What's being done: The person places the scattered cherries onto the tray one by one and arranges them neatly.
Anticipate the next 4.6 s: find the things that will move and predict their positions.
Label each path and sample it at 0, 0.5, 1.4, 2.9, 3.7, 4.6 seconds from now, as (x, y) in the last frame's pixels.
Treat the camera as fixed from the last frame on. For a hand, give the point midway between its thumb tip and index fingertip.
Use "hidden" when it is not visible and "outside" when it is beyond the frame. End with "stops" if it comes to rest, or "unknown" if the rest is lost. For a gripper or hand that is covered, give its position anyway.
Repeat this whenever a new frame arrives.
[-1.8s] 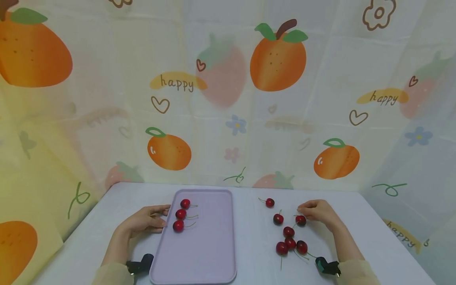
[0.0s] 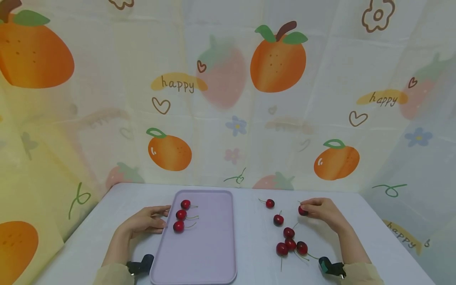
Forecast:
red cherry with stem: (303, 210) (294, 205) (264, 198) (208, 200) (188, 212) (186, 238)
right hand: (295, 206) (286, 199) (259, 192) (205, 196) (182, 209) (182, 238)

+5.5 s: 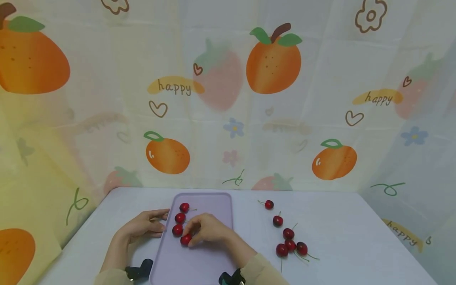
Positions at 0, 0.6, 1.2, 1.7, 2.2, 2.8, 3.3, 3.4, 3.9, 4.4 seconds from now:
right hand: (183, 240) (184, 237) (181, 239) (182, 228) (203, 207) (253, 191) (291, 194) (294, 197) (296, 210) (293, 220)

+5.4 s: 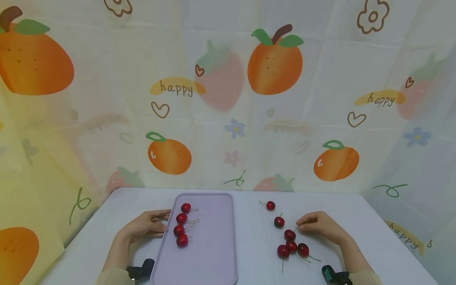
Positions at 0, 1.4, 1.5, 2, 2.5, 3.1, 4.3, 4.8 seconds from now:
red cherry with stem: (290, 235) (285, 222) (285, 221) (278, 216) (268, 217) (252, 218) (203, 232) (189, 236)
right hand: (292, 224) (294, 216) (293, 215) (287, 211) (277, 210) (261, 211) (213, 224) (199, 229)

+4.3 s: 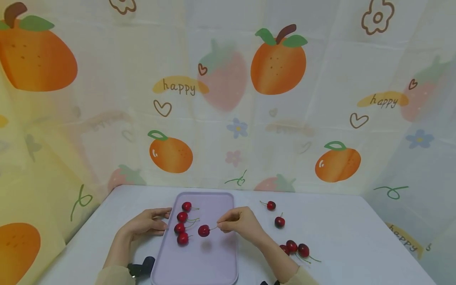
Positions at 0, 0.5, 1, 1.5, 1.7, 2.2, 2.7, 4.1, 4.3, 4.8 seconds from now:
red cherry with stem: (204, 230) (190, 235) (180, 244) (179, 251) stops
right hand: (214, 223) (200, 228) (190, 236) (189, 242) (188, 243) (188, 245) (188, 245) (206, 226) (221, 218) (266, 200)

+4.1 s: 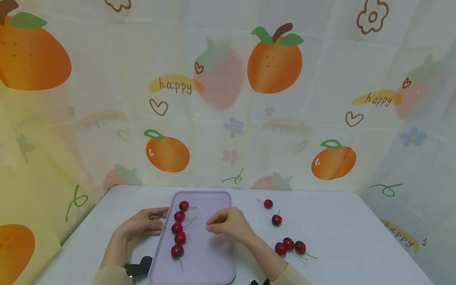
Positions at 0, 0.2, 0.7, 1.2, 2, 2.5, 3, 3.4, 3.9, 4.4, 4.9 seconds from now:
red cherry with stem: (276, 220) (276, 220) (276, 220) (276, 220) (276, 220) (277, 221) (274, 220) (271, 218) (270, 214) (268, 208) (257, 204)
right hand: (203, 225) (219, 217) (263, 199) (277, 201) (275, 210) (276, 213) (276, 214) (275, 215) (275, 212) (273, 206) (263, 202)

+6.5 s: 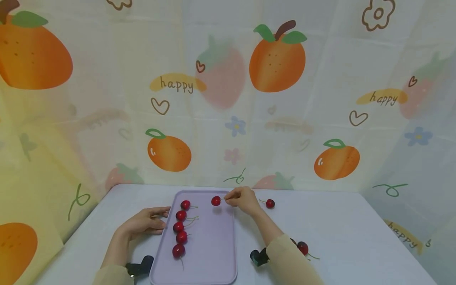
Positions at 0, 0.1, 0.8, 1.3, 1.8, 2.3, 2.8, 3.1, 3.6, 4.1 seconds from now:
red cherry with stem: (216, 201) (214, 202) (208, 205) stops
right hand: (222, 200) (220, 201) (214, 203) (215, 204) (215, 204) (219, 197) (238, 185) (253, 180) (287, 191) (306, 226)

